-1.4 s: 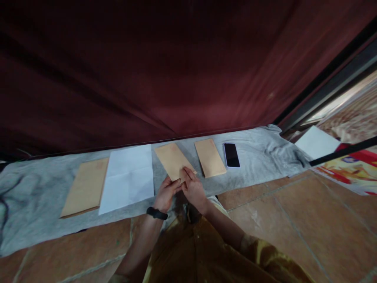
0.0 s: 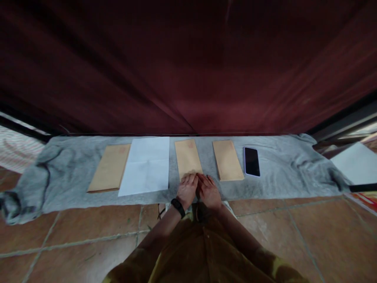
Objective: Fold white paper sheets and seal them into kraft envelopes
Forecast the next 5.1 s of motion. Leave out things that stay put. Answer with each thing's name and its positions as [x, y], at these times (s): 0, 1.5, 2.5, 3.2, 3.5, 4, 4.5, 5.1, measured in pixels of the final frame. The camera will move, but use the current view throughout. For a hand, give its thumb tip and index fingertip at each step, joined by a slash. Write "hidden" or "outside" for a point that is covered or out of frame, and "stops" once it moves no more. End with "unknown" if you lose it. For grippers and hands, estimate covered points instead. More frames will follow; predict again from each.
kraft envelope: [188, 160] [189, 159] [188, 158] [200, 149] [198, 154] [194, 157] [196, 160] [202, 156]
left hand: [193, 184]/[199, 177] [189, 190]/[186, 179] [187, 175]/[180, 167] [193, 170]/[190, 167] [199, 176]/[197, 174] [196, 179]/[192, 178] [194, 179]/[191, 176] [190, 177]/[188, 168]
right hand: [200, 188]/[194, 177] [198, 186]/[197, 176] [195, 185]/[192, 176] [207, 169]/[203, 173] [203, 174]/[202, 179] [205, 175]/[206, 178] [208, 176]/[211, 178] [205, 178]/[209, 180]

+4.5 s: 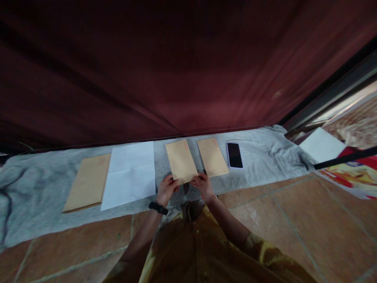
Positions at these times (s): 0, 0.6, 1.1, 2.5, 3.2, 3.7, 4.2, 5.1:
kraft envelope: [181, 161] [187, 156] [195, 156] [186, 164] [185, 161] [185, 163] [185, 163] [206, 155]
left hand: [181, 180]/[178, 178] [178, 179]/[175, 170] [180, 179]/[178, 169] [180, 182]/[179, 172] [185, 190]/[194, 181] [177, 195]/[189, 184] [176, 194]/[182, 182] [206, 173]/[203, 167]

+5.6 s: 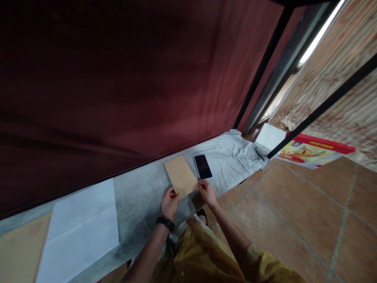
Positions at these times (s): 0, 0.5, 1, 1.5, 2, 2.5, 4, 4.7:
left hand: [180, 193]/[176, 187] [179, 194]/[179, 189] [179, 194]/[179, 189] [180, 197]/[177, 187] [181, 199]/[179, 190] [181, 200]/[181, 192] [182, 196]/[181, 186] [177, 188]/[171, 179]

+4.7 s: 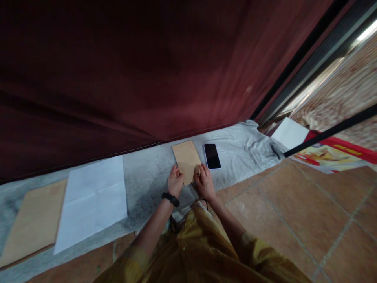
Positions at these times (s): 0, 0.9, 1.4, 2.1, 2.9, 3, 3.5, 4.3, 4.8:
right hand: [198, 175]/[198, 166] [198, 177]/[198, 167] [198, 177]/[198, 167] [198, 177]/[198, 167] [198, 182]/[193, 175] [198, 183]/[193, 174] [197, 184]/[193, 177] [199, 184]/[194, 175] [188, 193]/[181, 187]

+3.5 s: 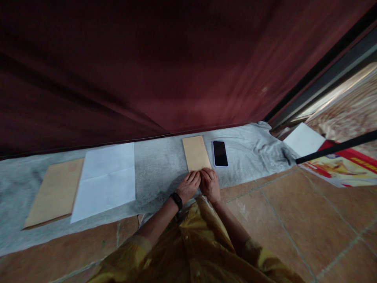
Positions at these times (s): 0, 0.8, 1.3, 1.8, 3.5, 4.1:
left hand: [196, 184]/[201, 178] [183, 181]/[186, 170] [170, 183]/[172, 172] [173, 188]/[178, 179] [193, 173]/[193, 163] [196, 179]/[193, 167]
right hand: [203, 178]/[199, 171] [205, 179]/[201, 169] [193, 186]/[187, 179] [183, 192]/[176, 186] [205, 170]/[207, 164] [207, 170]/[209, 164]

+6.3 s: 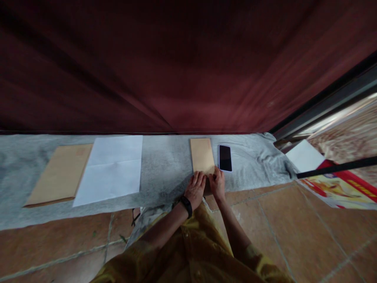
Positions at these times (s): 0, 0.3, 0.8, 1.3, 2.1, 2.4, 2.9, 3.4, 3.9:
left hand: [200, 188]/[208, 178] [201, 188]/[208, 178] [201, 188]/[206, 179] [202, 188]/[204, 181] [195, 189]/[197, 179] [166, 184]/[166, 172] [142, 191]/[129, 179] [142, 191]/[134, 181] [137, 192]/[140, 184]
right hand: [212, 175]/[213, 167] [212, 175]/[213, 167] [208, 179]/[207, 171] [206, 179]/[203, 174] [202, 180]/[198, 172] [191, 187]/[185, 180] [183, 190]/[177, 183] stops

